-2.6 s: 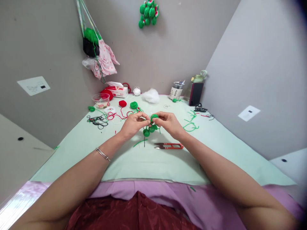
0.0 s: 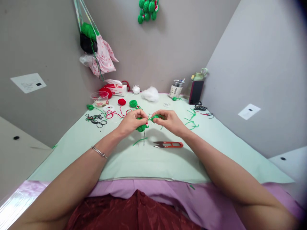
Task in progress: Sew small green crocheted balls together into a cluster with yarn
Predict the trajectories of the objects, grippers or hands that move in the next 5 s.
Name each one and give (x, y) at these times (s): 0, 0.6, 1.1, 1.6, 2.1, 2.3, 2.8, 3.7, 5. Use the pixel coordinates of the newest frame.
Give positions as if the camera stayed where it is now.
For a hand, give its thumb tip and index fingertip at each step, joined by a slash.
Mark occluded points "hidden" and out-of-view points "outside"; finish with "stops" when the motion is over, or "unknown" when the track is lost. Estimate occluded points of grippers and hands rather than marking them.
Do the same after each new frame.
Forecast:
green crocheted ball cluster: (145, 125) (148, 125) (150, 124) (150, 123) (149, 123) (148, 122) (149, 125) (151, 126) (147, 118)
left hand: (150, 121)/(147, 120) (150, 122)/(150, 121) (149, 122)/(148, 122) (152, 120)/(150, 120) (146, 124)/(147, 123) (147, 124)/(148, 124) (150, 119)/(148, 122) (149, 120)/(147, 120) (148, 115)/(146, 109)
right hand: (153, 120)/(152, 120) (152, 119)/(153, 124) (153, 119)/(153, 125) (154, 117)/(154, 124) (152, 121)/(153, 126) (152, 122)/(152, 124) (153, 121)/(151, 116) (151, 121)/(152, 115) (156, 113)/(156, 116)

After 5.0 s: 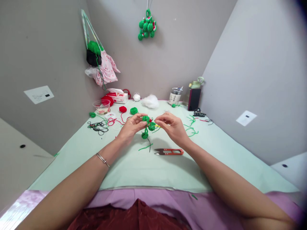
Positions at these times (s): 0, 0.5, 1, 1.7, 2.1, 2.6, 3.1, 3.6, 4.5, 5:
green crocheted ball cluster: (148, 126) (147, 126) (148, 126) (148, 127) (150, 129) (152, 134) (153, 140) (146, 134) stops
sewing needle with green yarn: (153, 121) (153, 123) (152, 123) (151, 123) (152, 123) (153, 124) (162, 115) (171, 112) (162, 117) (172, 110)
left hand: (148, 122)/(146, 116) (149, 124)/(147, 117) (150, 123)/(148, 119) (150, 125)/(146, 119) (153, 128)/(148, 121) (155, 133)/(154, 127) (158, 135)/(156, 131) (152, 126)/(152, 125) stops
right hand: (156, 121)/(156, 123) (155, 124)/(154, 126) (153, 125)/(153, 127) (152, 126)/(151, 126) (151, 126)/(154, 128) (153, 124)/(154, 127) (165, 112)/(167, 116) (171, 109)/(173, 109) (160, 118)/(160, 120) (171, 107)/(172, 107)

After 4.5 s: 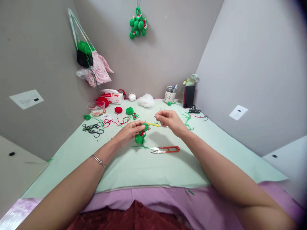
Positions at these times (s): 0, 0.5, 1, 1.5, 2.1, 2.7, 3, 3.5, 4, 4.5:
sewing needle with green yarn: (156, 116) (166, 108) (170, 106) (148, 123) stops
left hand: (147, 126)/(149, 125) (147, 127)/(148, 126) (144, 125)/(146, 121) (144, 124)/(145, 119) (144, 126)/(145, 120) (145, 128)/(146, 121) (145, 128)/(147, 121) (146, 128)/(147, 121) (147, 128)/(146, 121) (144, 126)/(144, 120)
right hand: (154, 117)/(155, 119) (165, 106)/(166, 105) (169, 103)/(169, 103) (149, 125)/(147, 126) (150, 125)/(148, 127) (149, 126)/(148, 128) (148, 125)/(150, 127) (149, 125)/(150, 128) (148, 128)/(148, 129) (149, 127)/(147, 126)

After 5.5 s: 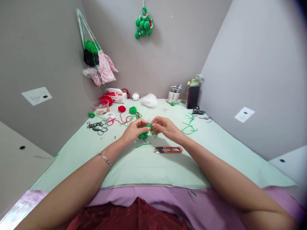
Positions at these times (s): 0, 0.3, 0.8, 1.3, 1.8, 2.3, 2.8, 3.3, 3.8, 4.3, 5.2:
green crocheted ball cluster: (145, 132) (147, 135) (145, 135) (140, 131) (143, 132) (144, 132) (143, 134) (138, 133) (132, 145) (132, 145) (130, 125)
red thread snips: (168, 150) (168, 150) (168, 150) (168, 150) (168, 146) (157, 128) (158, 128) (164, 141) stops
sewing needle with green yarn: (152, 124) (157, 118) (168, 115) hidden hidden hidden hidden (151, 124) (147, 126) (153, 125) hidden
left hand: (153, 129)/(150, 126) (154, 132)/(152, 129) (152, 129)/(152, 128) (143, 121)/(146, 120) (148, 129)/(151, 120) (150, 132)/(153, 121) (150, 134)/(154, 124) (142, 125)/(147, 120) (143, 117)/(148, 118) (128, 107)/(128, 107) (135, 116)/(132, 119)
right hand: (152, 127)/(152, 127) (156, 119)/(158, 121) (166, 112)/(172, 114) (162, 133)/(163, 130) (162, 143)/(159, 144) (154, 130)/(151, 131) (153, 132)/(150, 131) (158, 133)/(157, 136) (147, 131)/(143, 129) (155, 127)/(155, 129) (145, 138)/(147, 139)

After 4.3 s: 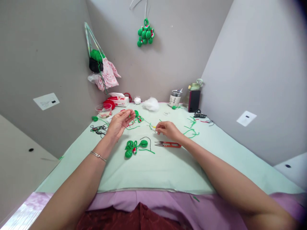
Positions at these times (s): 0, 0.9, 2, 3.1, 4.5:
green crocheted ball cluster: (134, 148) (132, 128) (156, 130) (157, 130) (154, 143)
left hand: (130, 111)/(131, 111) (137, 119)/(134, 122) (157, 138)/(156, 130) (155, 140)/(158, 134) (142, 119)/(143, 119)
right hand: (157, 130)/(157, 132) (147, 141)/(149, 142) (157, 121)/(162, 122) (159, 121)/(165, 122) (155, 124)/(157, 128)

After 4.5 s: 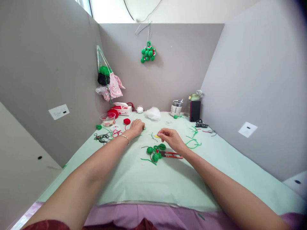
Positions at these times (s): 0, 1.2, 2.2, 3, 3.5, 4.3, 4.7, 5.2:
left hand: (144, 128)/(145, 128) (144, 127)/(147, 129) (150, 139)/(156, 132) stops

